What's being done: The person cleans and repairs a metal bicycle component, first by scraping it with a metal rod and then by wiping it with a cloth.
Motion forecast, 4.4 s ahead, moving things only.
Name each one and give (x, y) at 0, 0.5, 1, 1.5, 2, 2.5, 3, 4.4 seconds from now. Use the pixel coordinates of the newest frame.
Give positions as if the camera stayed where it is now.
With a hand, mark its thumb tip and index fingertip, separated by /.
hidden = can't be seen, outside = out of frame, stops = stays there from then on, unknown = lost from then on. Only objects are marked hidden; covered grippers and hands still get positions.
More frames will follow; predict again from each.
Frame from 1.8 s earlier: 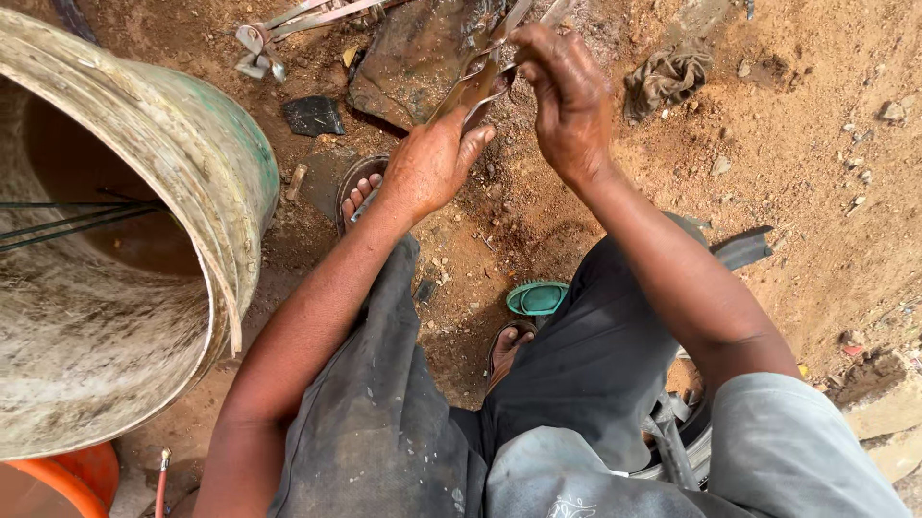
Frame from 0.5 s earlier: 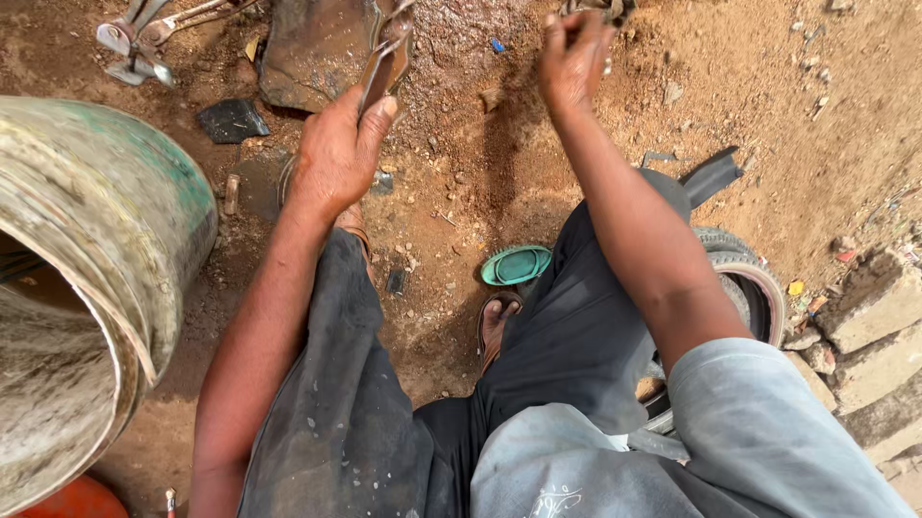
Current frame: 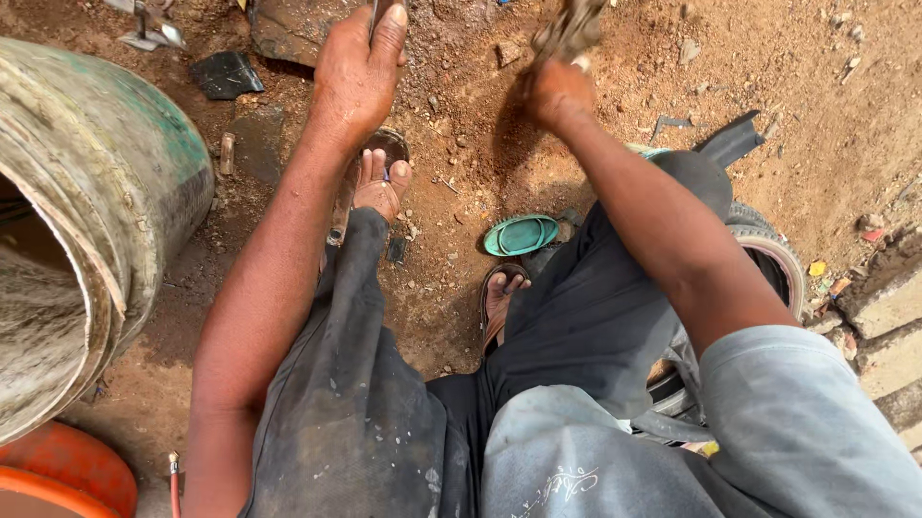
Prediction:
metal bicycle carrier rack with twisted stays: (377, 14) (340, 219) (333, 162) (325, 98) (352, 50) (353, 33) stops
brown cloth rag: (572, 29) (519, 90) (460, 83) (546, 22) (529, 90) (439, 77) (418, 91) (408, 102)
left hand: (399, 8)/(399, 44) (405, 5)/(406, 20) (386, 20)/(376, 34) (415, 37)/(420, 71) (438, 116)/(433, 127) (474, 107)/(460, 67) (387, 93)/(375, 69) (391, 92)/(380, 92)
right hand: (533, 85)/(537, 100) (455, 131)/(449, 128) (502, 13)/(503, 23) (566, 5)/(556, 22) (476, 157)/(478, 155) (477, 80)/(478, 82) (458, 96)/(466, 83) (433, 51)/(444, 65)

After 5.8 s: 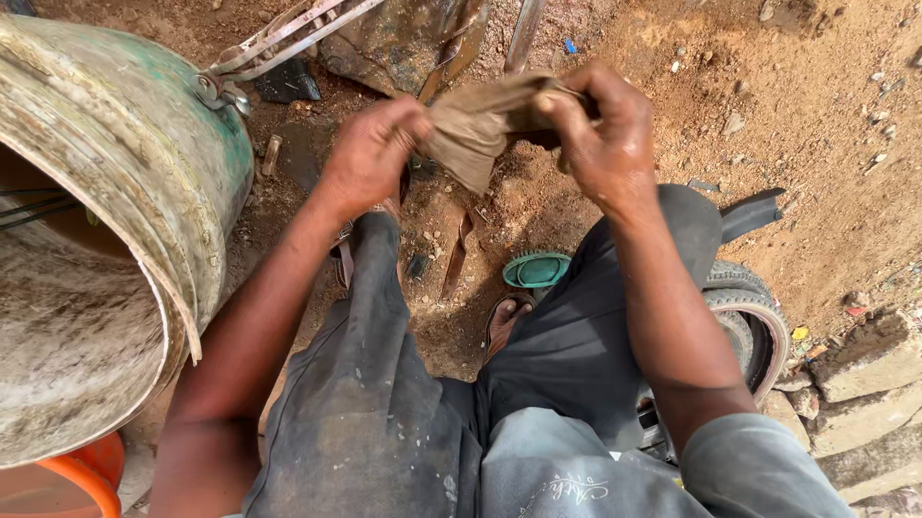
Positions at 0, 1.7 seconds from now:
brown cloth rag: (483, 122) (496, 55)
right hand: (552, 92)/(561, 106) (524, 37)/(511, 25)

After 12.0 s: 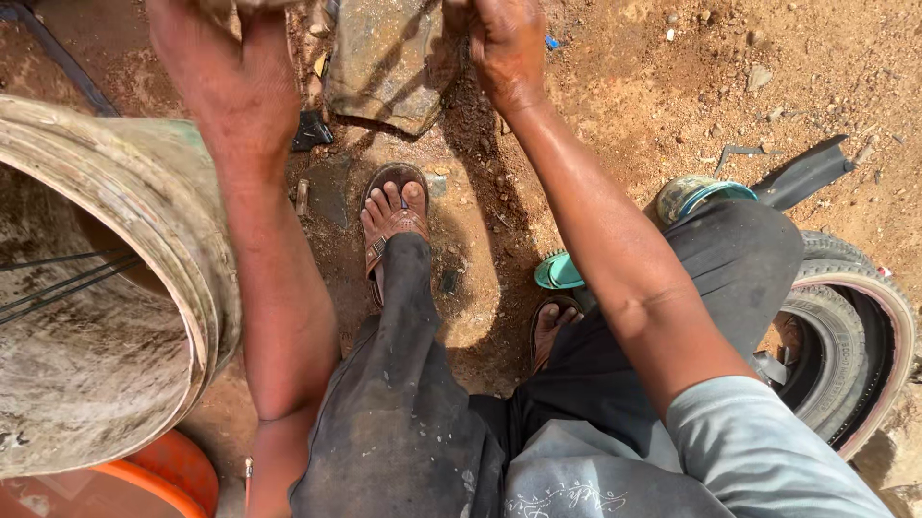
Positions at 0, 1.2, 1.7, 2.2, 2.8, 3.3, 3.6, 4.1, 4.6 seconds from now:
metal bicycle carrier rack with twisted stays: (310, 22) (251, 124) (248, 127) (244, 132) (262, 151) (312, 156) (337, 152) (409, 141) (485, 144)
brown cloth rag: (238, 9) (534, 12) (544, 45) stops
left hand: (259, 10)/outside (318, 199)/(312, 189) (143, 98)/(102, 85) (201, 137)/(148, 137) (291, 234)/(233, 204) (346, 244)/(286, 218) (358, 237)/(313, 203) (376, 201)/(362, 188) (472, 221)/(480, 199)
right hand: (463, 6)/outside outside (512, 125)/(538, 121) (414, 139)/(414, 112) (371, 189)/(379, 174) (404, 211)/(411, 199) (375, 204)/(381, 183) (398, 182)/(386, 162) (403, 185)/(399, 175)

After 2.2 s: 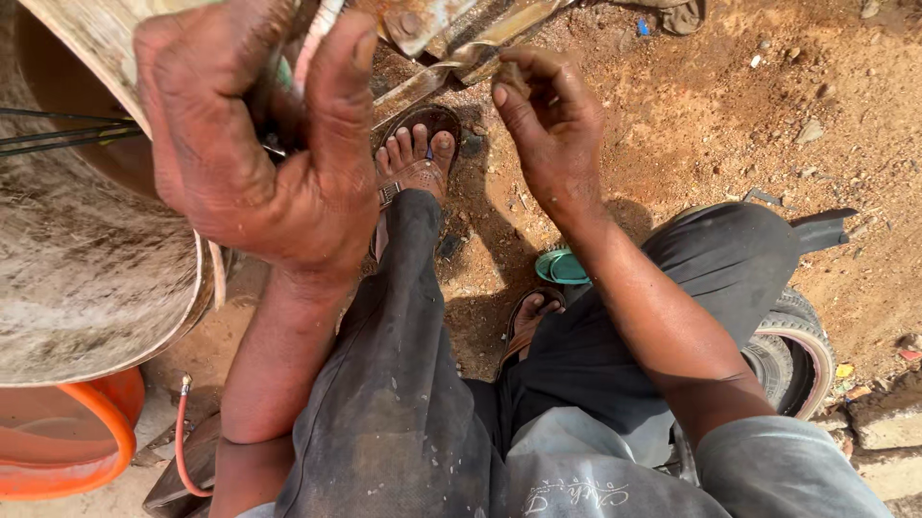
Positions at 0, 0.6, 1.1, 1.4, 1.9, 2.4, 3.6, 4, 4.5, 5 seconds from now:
metal bicycle carrier rack with twisted stays: (396, 43) (456, 83) (516, 108) (568, 116) (563, 111) (637, 137) (546, 31) outside outside (228, 126)
left hand: (343, 32)/(272, 9) (448, 196)/(397, 140) (509, 224)/(462, 178) (544, 225)/(516, 173) (609, 195)/(585, 170) (731, 253)/(719, 223) (759, 135)/(798, 11) (737, 60)/outside (670, 159)/(657, 58) (224, 120)/(147, 54)
right hand: (498, 96)/(507, 65) (448, 142)/(457, 126) (459, 172)/(468, 160) (456, 162)/(465, 138) (486, 143)/(484, 117) (485, 148)/(486, 135) (495, 183)/(507, 156) (487, 105)/(519, 63) (494, 105)/(513, 63) (363, 145)/(355, 125)

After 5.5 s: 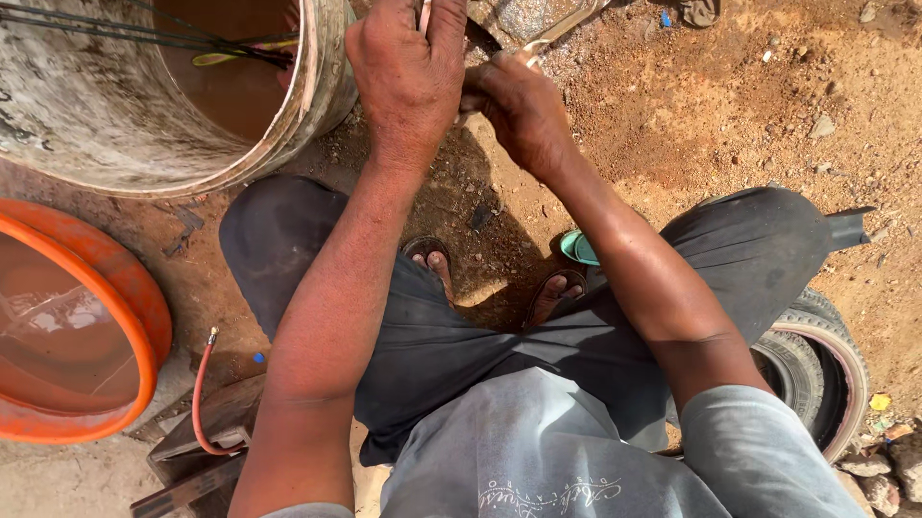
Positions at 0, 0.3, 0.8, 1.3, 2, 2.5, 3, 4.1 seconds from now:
metal bicycle carrier rack with twisted stays: (468, 29) (467, 29) (471, 45) (467, 46) (476, 59) (476, 47) (484, 49) (478, 43)
right hand: (456, 102)/(452, 97) (445, 101)/(435, 96) (434, 123)/(426, 102) (434, 107)/(429, 98) (436, 113)/(427, 101) (443, 117)/(441, 97) (444, 100)/(429, 85) (480, 86)/(474, 76)

